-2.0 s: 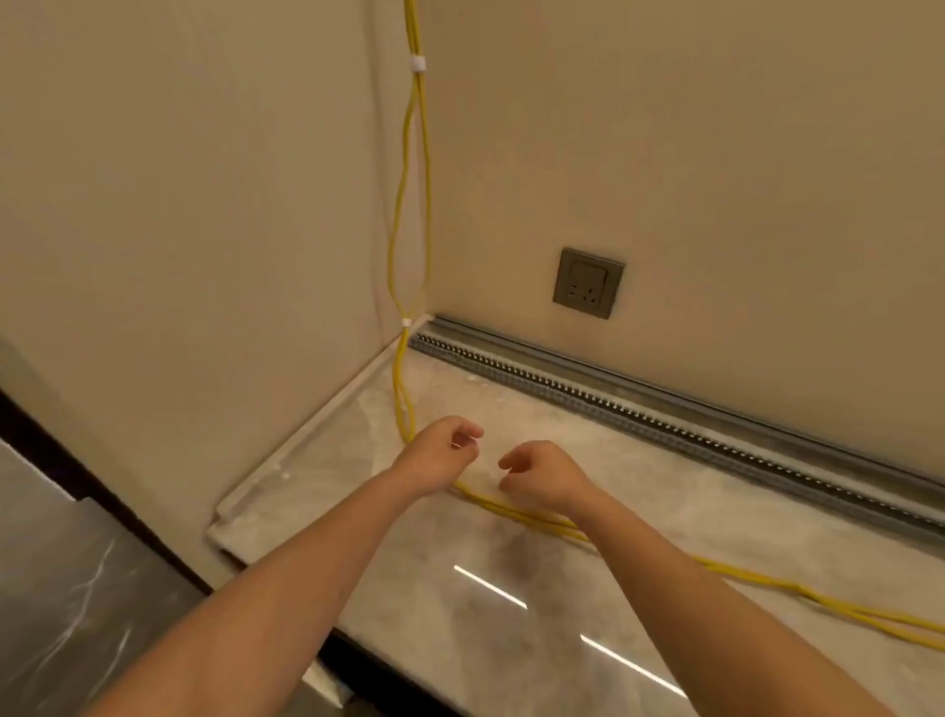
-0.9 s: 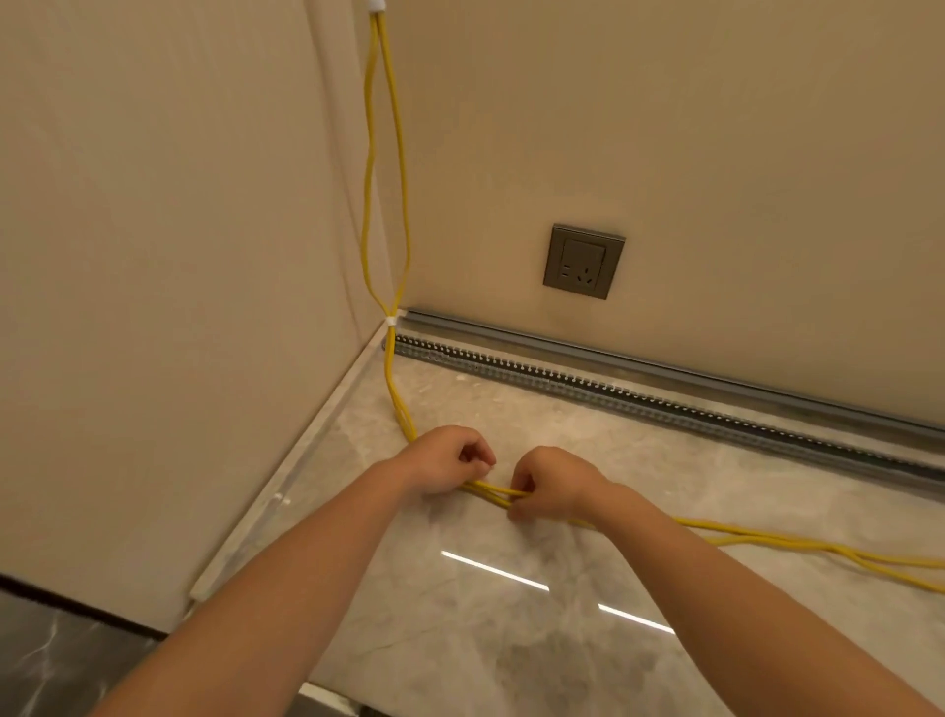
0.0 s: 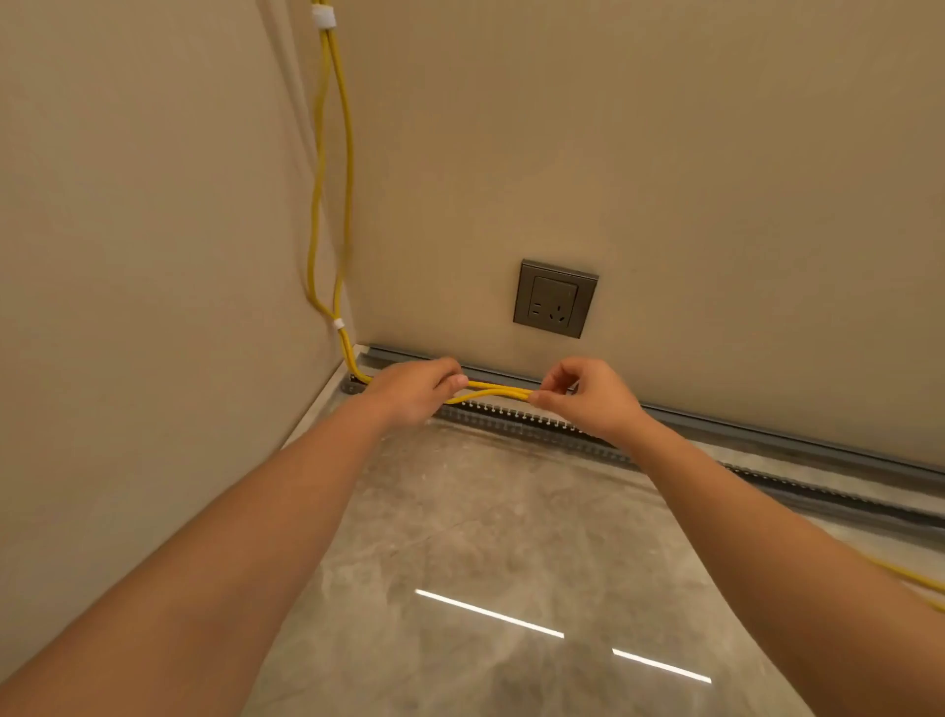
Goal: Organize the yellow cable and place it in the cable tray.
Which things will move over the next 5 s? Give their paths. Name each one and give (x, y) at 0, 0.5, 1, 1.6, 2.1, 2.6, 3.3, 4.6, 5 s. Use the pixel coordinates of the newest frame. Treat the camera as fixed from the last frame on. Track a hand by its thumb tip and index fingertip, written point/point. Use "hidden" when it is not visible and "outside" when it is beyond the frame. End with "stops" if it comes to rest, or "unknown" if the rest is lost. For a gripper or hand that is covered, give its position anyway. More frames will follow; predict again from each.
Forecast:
yellow cable: (499, 390) (497, 406) (492, 414) (538, 425) (517, 419) (542, 421) (508, 414) (607, 439) (619, 447)
left hand: (466, 377)/(455, 387) (466, 399)/(456, 392) (456, 397)/(459, 396) (422, 398)/(435, 379) (374, 394)/(384, 376) (362, 399)/(367, 375) (474, 404)/(471, 376) (592, 471)/(581, 421) (603, 451)/(601, 434)
right hand: (526, 395)/(544, 400) (524, 414)/(534, 418) (534, 414)/(531, 422) (448, 411)/(431, 393) (427, 408)/(407, 390) (447, 405)/(425, 393) (522, 420)/(509, 387) (638, 444)/(641, 441) (644, 441)/(631, 445)

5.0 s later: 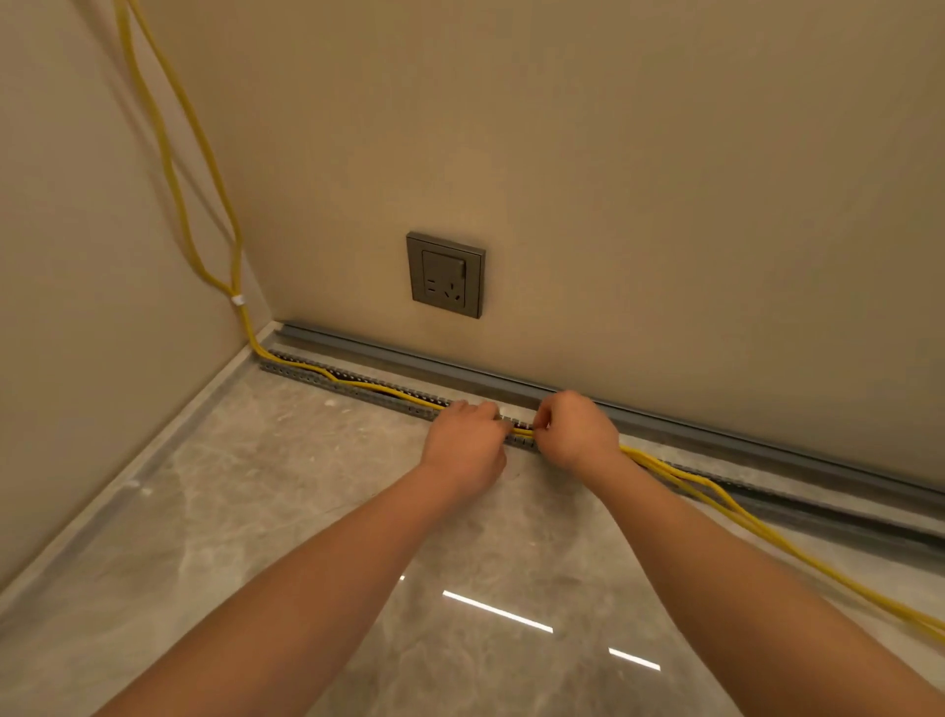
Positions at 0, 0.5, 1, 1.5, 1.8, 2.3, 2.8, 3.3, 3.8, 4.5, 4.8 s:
yellow cable: (521, 433) (463, 416) (570, 446) (579, 451) (530, 436) (546, 443) (551, 443) (571, 448) (563, 446) (574, 449) (583, 452)
left hand: (497, 437)/(503, 419) (524, 445)/(521, 435) (538, 463)/(522, 449) (541, 435)/(543, 433) (602, 464)/(614, 456) (614, 465)/(616, 458) (624, 465)/(613, 460) (670, 460)/(665, 450) (666, 472)/(669, 466) (663, 466)/(669, 466) (729, 490)/(726, 470)
right hand: (545, 428)/(532, 432) (555, 423)/(572, 437) (624, 455)/(634, 462) (642, 454)/(631, 451) (640, 459)/(631, 452) (674, 457)/(689, 465) (696, 462)/(699, 465) (698, 474)/(698, 476) (715, 483)/(688, 476) (758, 494)/(757, 497) (759, 495)/(747, 498)

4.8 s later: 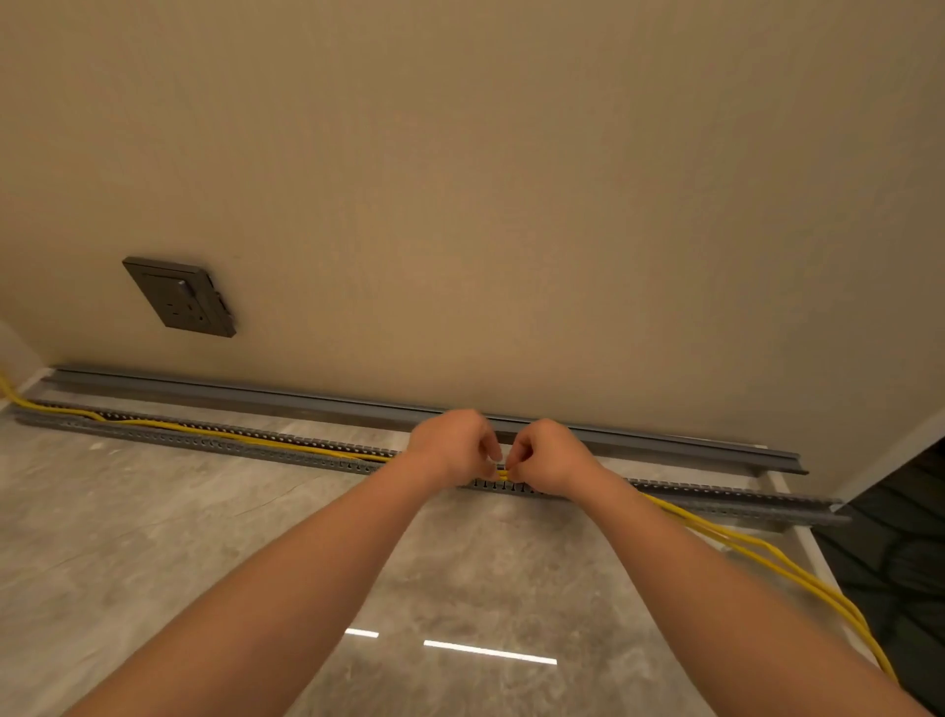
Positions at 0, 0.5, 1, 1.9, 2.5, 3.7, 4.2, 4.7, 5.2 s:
yellow cable: (347, 455) (370, 458) (368, 457) (349, 452) (377, 456) (392, 459) (408, 460) stops
left hand: (494, 470)/(497, 452) (513, 473)/(506, 456) (517, 473)/(504, 464) (538, 471)/(548, 469) (544, 481)/(552, 470) (606, 494)/(615, 481) (717, 493)/(711, 485) (701, 502)/(711, 475) (698, 496)/(706, 479)
right hand: (520, 471)/(510, 476) (532, 453)/(522, 442) (573, 468)/(579, 475) (588, 476)/(577, 474) (640, 471)/(646, 476) (745, 483)/(745, 495) (742, 480)/(736, 487) (773, 478)/(781, 489) (781, 485)/(765, 481)

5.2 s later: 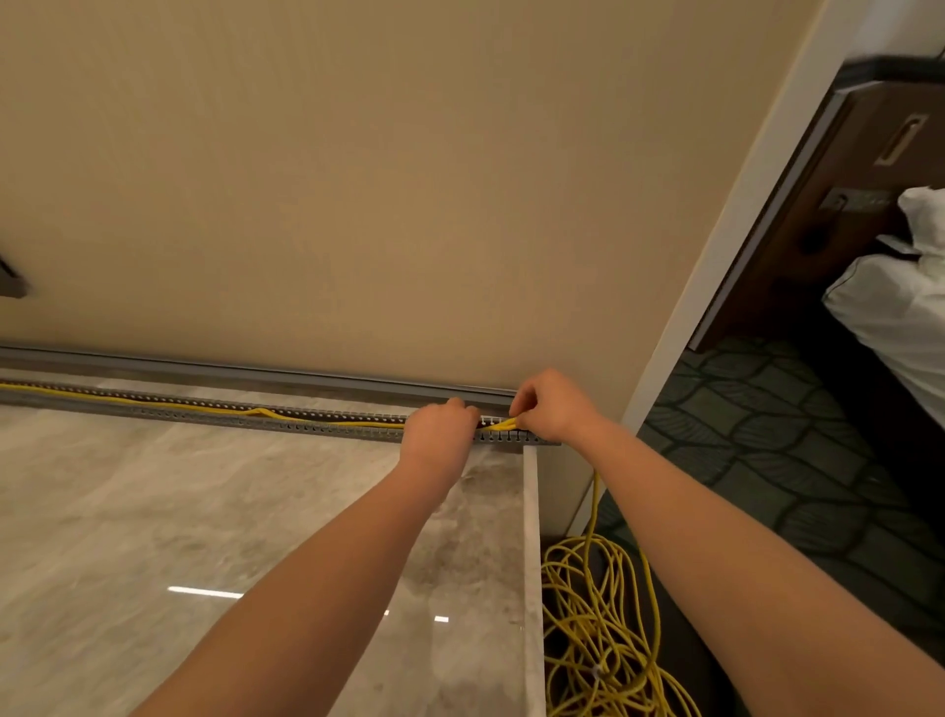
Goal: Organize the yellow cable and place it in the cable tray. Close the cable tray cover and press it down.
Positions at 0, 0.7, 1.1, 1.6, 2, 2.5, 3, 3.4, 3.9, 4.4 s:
gray cable tray cover: (189, 373) (189, 373) (189, 373) (189, 373) (213, 377) (213, 387) (217, 397) (212, 397) stops
left hand: (445, 431)/(461, 418) (441, 430)/(457, 421) (441, 432)/(457, 423) (483, 391)/(478, 398) (501, 396)/(505, 384) (502, 397)/(500, 399) (505, 411)/(504, 410) (516, 432)/(521, 409) (526, 433)/(531, 415) (516, 435)/(526, 411)
right hand: (520, 420)/(510, 418) (540, 422)/(518, 421) (542, 425)/(526, 422) (564, 398)/(557, 379) (550, 401)/(550, 391) (562, 410)/(547, 402) (547, 447)/(540, 416) (547, 442)/(542, 425) (551, 441)/(546, 433) (550, 440)/(549, 434)

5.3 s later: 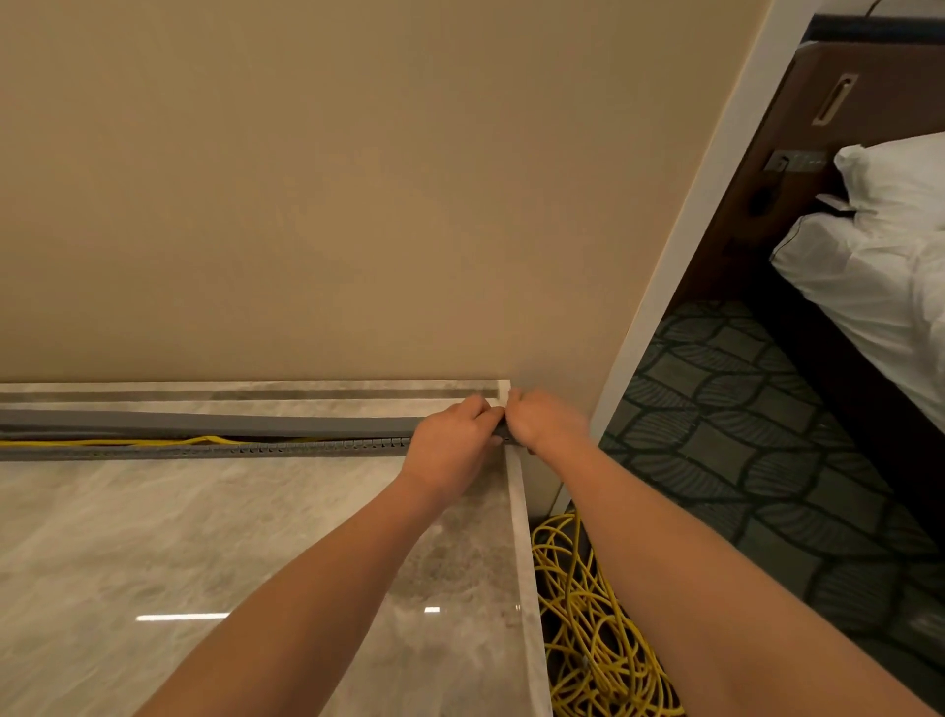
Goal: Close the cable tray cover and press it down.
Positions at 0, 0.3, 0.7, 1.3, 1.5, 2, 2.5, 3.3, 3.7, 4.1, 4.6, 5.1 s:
yellow cable: (140, 444) (140, 444) (140, 444) (140, 444) (140, 444) (140, 444) (140, 444) (140, 444) (52, 440) outside outside outside
gray cable tray cover: (155, 424) (160, 422) (174, 424) (130, 431) (104, 432) (40, 432) (14, 436) (11, 423) outside (3, 422) stops
left hand: (498, 431)/(501, 405) (499, 426)/(485, 411) (487, 442)/(475, 432) (462, 436)/(457, 390) (408, 437)/(406, 392) (188, 451)/(190, 401) outside outside outside outside outside outside
right hand: (516, 386)/(517, 422) (519, 388)/(522, 419) (518, 392)/(520, 425) (495, 400)/(499, 409) (447, 417)/(444, 406) (233, 431)/(242, 410) (1, 455)/(28, 420) outside outside outside outside outside

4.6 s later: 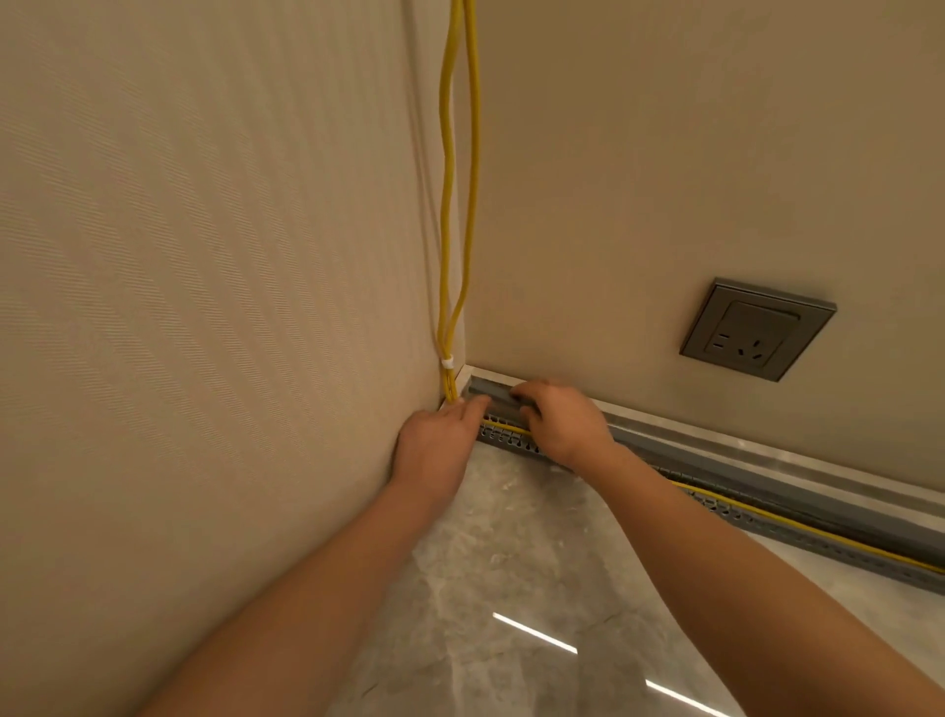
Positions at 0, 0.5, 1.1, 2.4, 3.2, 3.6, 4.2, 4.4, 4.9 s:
yellow cable: (797, 526) (446, 308) stops
gray slotted cable tray: (797, 538) (783, 520) (777, 518) (803, 567) (803, 571) (805, 570) (805, 571) (790, 565) (824, 580)
gray cable tray cover: (797, 501) (786, 505) (784, 507) (815, 554) (813, 559) (807, 558) (804, 557) (791, 552) (817, 562)
left hand: (452, 466)/(473, 424) (457, 424)/(470, 364) (480, 423)/(475, 404) (478, 439)/(477, 430) (489, 445)/(496, 435) (469, 459)/(477, 454) (491, 444)/(497, 438) stops
right hand: (527, 405)/(511, 388) (535, 417)/(524, 426) (537, 419)/(529, 416) (539, 449)/(527, 449) (531, 463)/(538, 461) (519, 454)/(517, 464) (502, 449)/(520, 453) (508, 461)/(517, 455) (508, 462)/(512, 447)

